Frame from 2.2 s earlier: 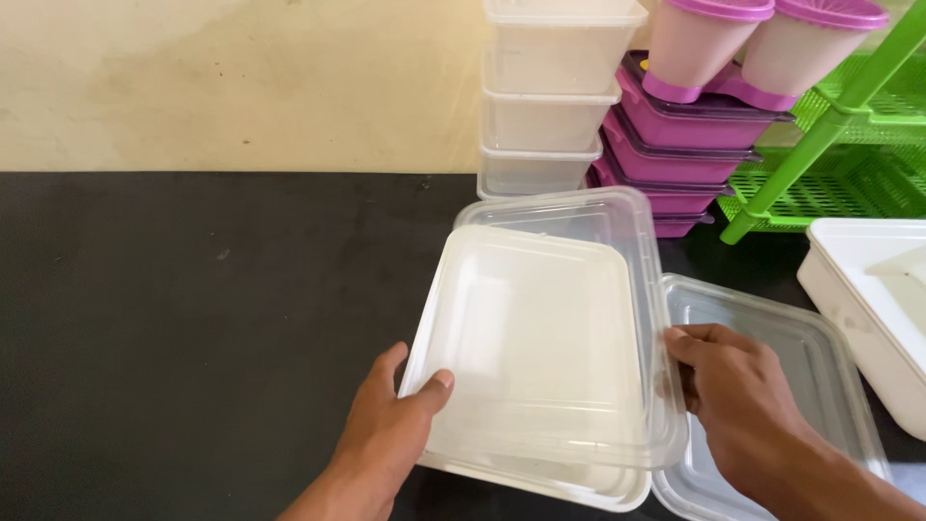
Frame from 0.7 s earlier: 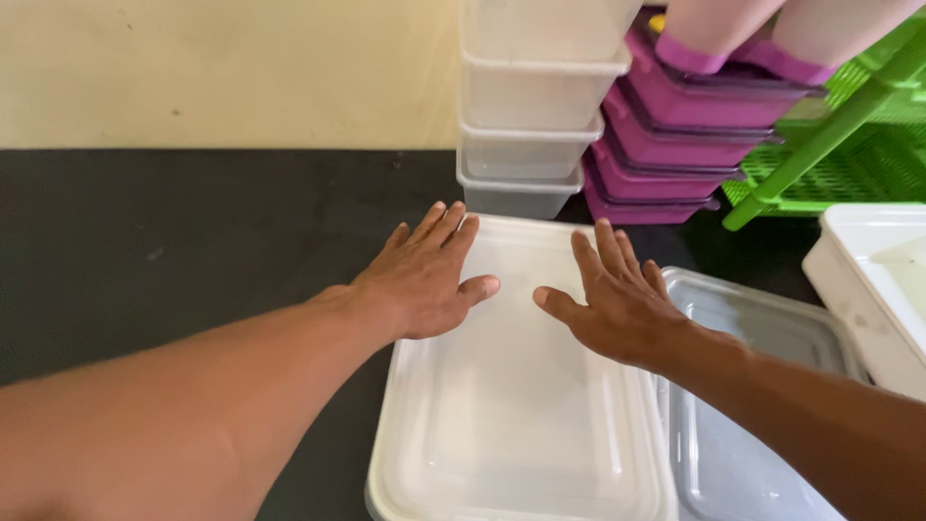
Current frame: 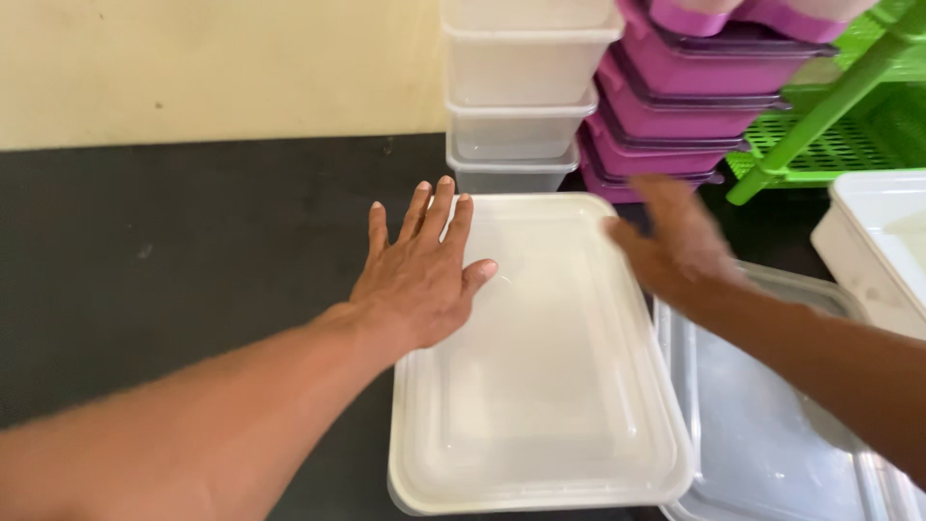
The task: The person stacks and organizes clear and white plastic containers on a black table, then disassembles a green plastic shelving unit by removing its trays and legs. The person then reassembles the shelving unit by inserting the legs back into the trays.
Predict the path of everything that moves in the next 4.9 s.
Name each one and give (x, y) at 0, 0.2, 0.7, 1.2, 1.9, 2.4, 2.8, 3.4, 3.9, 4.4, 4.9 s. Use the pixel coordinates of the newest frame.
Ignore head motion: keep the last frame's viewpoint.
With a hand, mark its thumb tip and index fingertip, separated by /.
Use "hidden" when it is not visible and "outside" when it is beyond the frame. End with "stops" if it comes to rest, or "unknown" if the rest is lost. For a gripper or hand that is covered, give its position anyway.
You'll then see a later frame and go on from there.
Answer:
clear rectangular lid: (532, 347) outside stops
white rectangular container: (886, 246) (886, 246) (886, 246) (922, 324) outside (664, 286) (514, 314) (507, 335) stops
clear rectangular lid: (774, 398) (774, 398) (774, 398) (774, 398) (774, 398) (774, 398) (774, 398) (774, 398) (742, 421) (781, 421) outside
left hand: (489, 263)/(462, 198) (551, 284)/(520, 209) (819, 389)/(746, 358) (831, 382)/(787, 338) (902, 302)/(829, 265) (432, 289)/(418, 289) (319, 340)/(315, 329) (785, 443)/(755, 392) (663, 434)/(590, 386) (672, 421)/(661, 413) (783, 236)/(693, 148)
right hand: (604, 227)/(634, 177) (776, 274)/(809, 233) (857, 338)/(840, 295) outside outside (820, 329)/(760, 315) (636, 368)/(617, 352) (803, 415)/(794, 360) (835, 449)/(803, 411) (843, 422)/(817, 372) outside

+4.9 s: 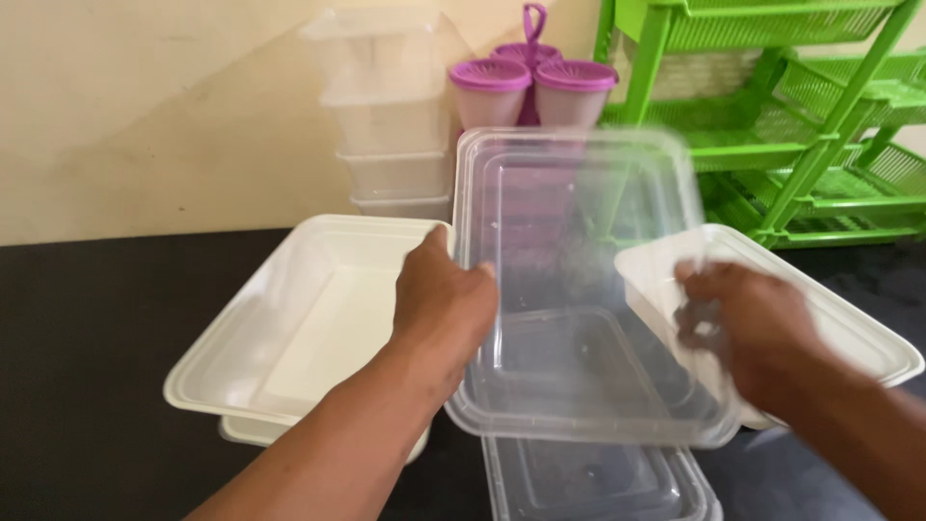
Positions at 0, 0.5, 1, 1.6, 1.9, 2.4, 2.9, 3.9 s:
clear rectangular lid: (586, 287) (364, 159) (339, 293) (325, 317) (342, 315) (368, 335) (384, 349) (339, 300)
left hand: (487, 255)/(440, 209) (139, 59)/(257, 114) (225, 304)/(241, 308) (220, 358)/(242, 359) (255, 367)/(268, 340) (316, 214)/(328, 228) (334, 223)/(344, 237) (566, 373)/(542, 342)
right hand: (678, 282)/(668, 276) (515, 163)/(505, 164) (490, 258)/(505, 226) (451, 305)/(471, 278) (461, 301)/(482, 271) (468, 228)/(474, 239) (478, 227)/(481, 244) (699, 365)/(695, 347)

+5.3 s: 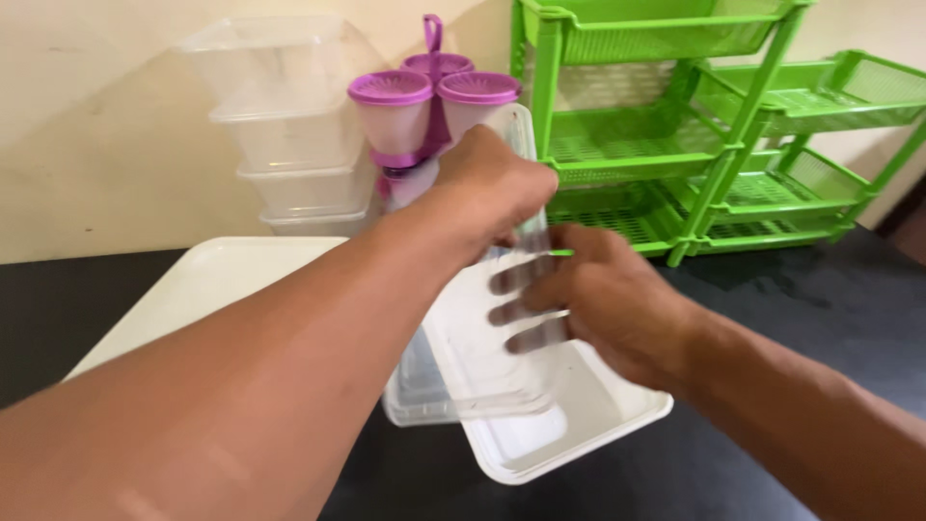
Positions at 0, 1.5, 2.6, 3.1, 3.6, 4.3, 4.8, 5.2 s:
white rectangular container: (543, 369) (543, 369) (543, 369) (543, 369) (531, 364) (355, 264) (255, 285) (262, 283)
clear rectangular lid: (475, 282) (528, 357) (525, 359) (527, 351) (529, 355) (352, 247) (252, 272) (261, 270)
left hand: (532, 190)/(501, 188) (462, 309)/(416, 267) (476, 353)/(426, 340) (490, 362)/(434, 328) (453, 348)/(420, 335) (206, 216)/(257, 264) (111, 258)/(169, 291) (85, 337)/(154, 343)
right hand: (522, 290)/(515, 247) (572, 315)/(584, 278) (580, 338)/(605, 315) (577, 342)/(612, 314) (601, 333)/(600, 327) (462, 216)/(430, 233) (324, 255)/(335, 275) (345, 303)/(358, 324)

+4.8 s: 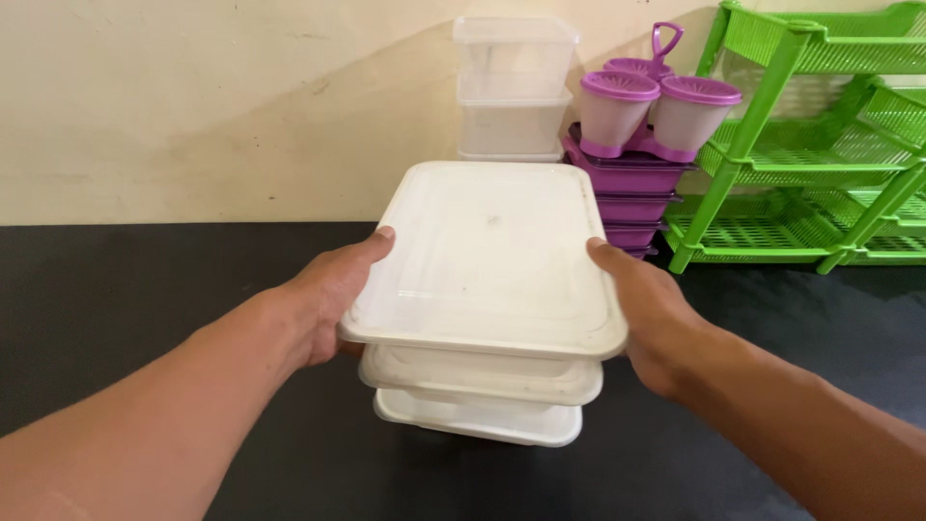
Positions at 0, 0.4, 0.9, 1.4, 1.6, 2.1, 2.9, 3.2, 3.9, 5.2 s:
white rectangular container: (477, 423) (477, 423) (439, 432) (405, 340) (413, 308) (398, 292) stops
clear rectangular lid: (477, 415) (477, 415) (431, 415) (391, 324) (402, 293) (401, 277) stops
white rectangular container: (480, 376) (480, 376) (426, 387) (391, 294) (404, 263) (405, 249) stops
clear rectangular lid: (480, 372) (480, 372) (426, 382) (388, 288) (401, 254) (388, 232) stops
white rectangular container: (489, 268) (494, 266) (431, 276) (391, 208) (400, 183) (386, 165) stops
clear rectangular lid: (489, 255) (494, 254) (430, 263) (390, 198) (399, 173) (383, 146) stops
green slotted tray with short feet: hidden hidden hidden hidden hidden hidden hidden (924, 245) (924, 245) outside
left hand: (390, 230)/(409, 267) (347, 302)/(383, 314) (330, 413)/(349, 405) (348, 329)/(359, 328) (354, 312)/(372, 310) (345, 305)/(349, 307) (454, 355)/(438, 359) (643, 306)/(604, 300) outside/(833, 201) outside/(911, 251)
right hand: (591, 243)/(567, 264) (599, 291)/(578, 314) (531, 337)/(505, 353) (490, 285)/(475, 293) (502, 261)/(485, 268) (511, 238)/(500, 269) (650, 301)/(650, 320) (810, 284)/(787, 297) outside outside

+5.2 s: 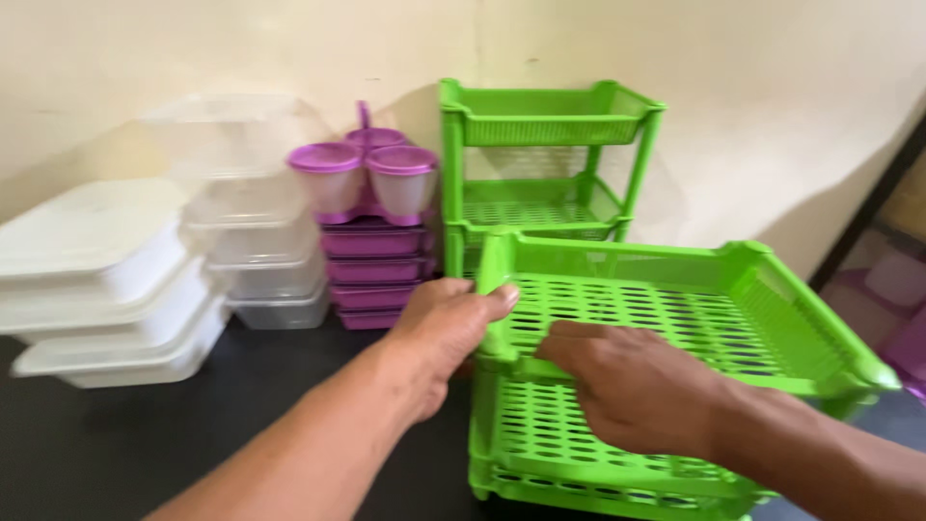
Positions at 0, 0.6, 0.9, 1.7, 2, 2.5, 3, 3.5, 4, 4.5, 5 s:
green slotted tray with corner caps: (666, 318) (328, 299) (333, 310) (358, 320) (331, 286) (328, 276) (334, 270) (329, 277) (318, 297) (318, 322) (335, 261)
green slotted tray with four legs: (608, 434) (326, 412) (327, 421) (337, 436) (323, 387) (326, 376) (325, 372) (317, 385) (327, 399) (321, 424) (342, 419)
green slotted tray with short feet: (608, 489) (311, 485) (300, 501) (287, 489) (252, 490) stops
left hand: (512, 294)/(512, 312) (171, 336)/(161, 344) (184, 354)/(192, 362) (228, 255)/(202, 241) (196, 262)/(156, 291) (189, 321)/(189, 321) (171, 319)/(190, 326) (202, 238)/(156, 214) (226, 244)/(199, 235) (221, 282)/(222, 260) (267, 211)/(259, 162)
right hand: (590, 383)/(536, 355) (458, 295)/(482, 323) (477, 308)/(488, 331) (456, 250)/(465, 231) (466, 265)/(501, 289) (461, 283)/(475, 295) (470, 280)/(481, 295) (439, 273)/(446, 294) (422, 279)/(435, 303) (439, 301)/(446, 310) (485, 277)/(488, 290)

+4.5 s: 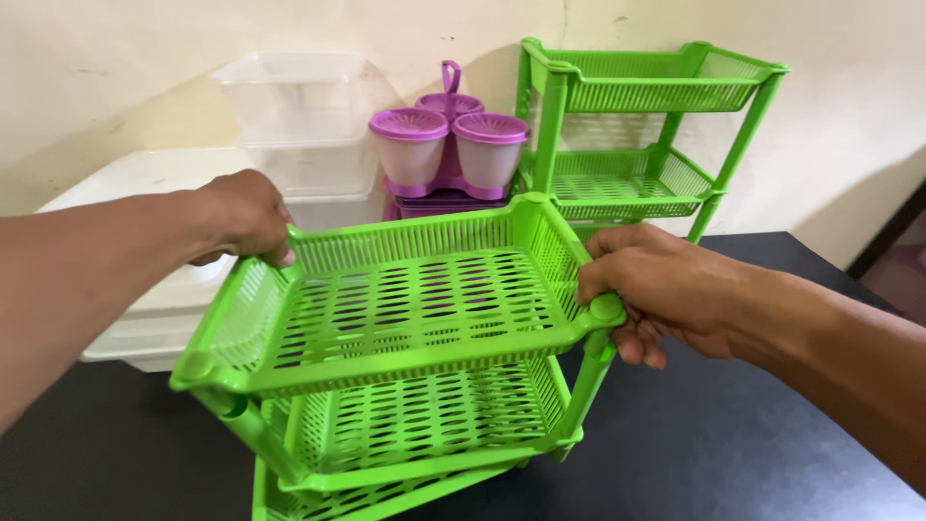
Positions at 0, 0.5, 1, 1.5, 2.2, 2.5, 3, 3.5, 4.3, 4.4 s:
green slotted tray with corner caps: (405, 304) (423, 238) (639, 240) (737, 379) (726, 427) (715, 430) (700, 442) stops
green slotted tray with four legs: (427, 412) (447, 407) (447, 407) (447, 407) (447, 407) (447, 407) (447, 407) (388, 385) (379, 394) (374, 388)
green slotted tray with short feet: (376, 499) (376, 499) (376, 499) (376, 499) (376, 499) (376, 499) (376, 499) (376, 499) (376, 499) (392, 459)
left hand: (295, 262)/(290, 237) (348, 184)/(333, 128) (598, 155)/(589, 164) (773, 299)/(706, 239) (672, 485)/(652, 470) (475, 453)/(456, 452) (337, 499)/(280, 520) (276, 438)/(245, 446) (261, 421)/(258, 430) (233, 428)/(234, 436)
right hand: (579, 284)/(577, 293) (625, 258)/(620, 271) (785, 298)/(794, 281) (756, 267)/(712, 240) (673, 331)/(643, 306) (623, 359)/(591, 330) (563, 354)/(568, 363) (510, 346)/(501, 337) (521, 332)/(493, 371) (537, 333)/(519, 368)

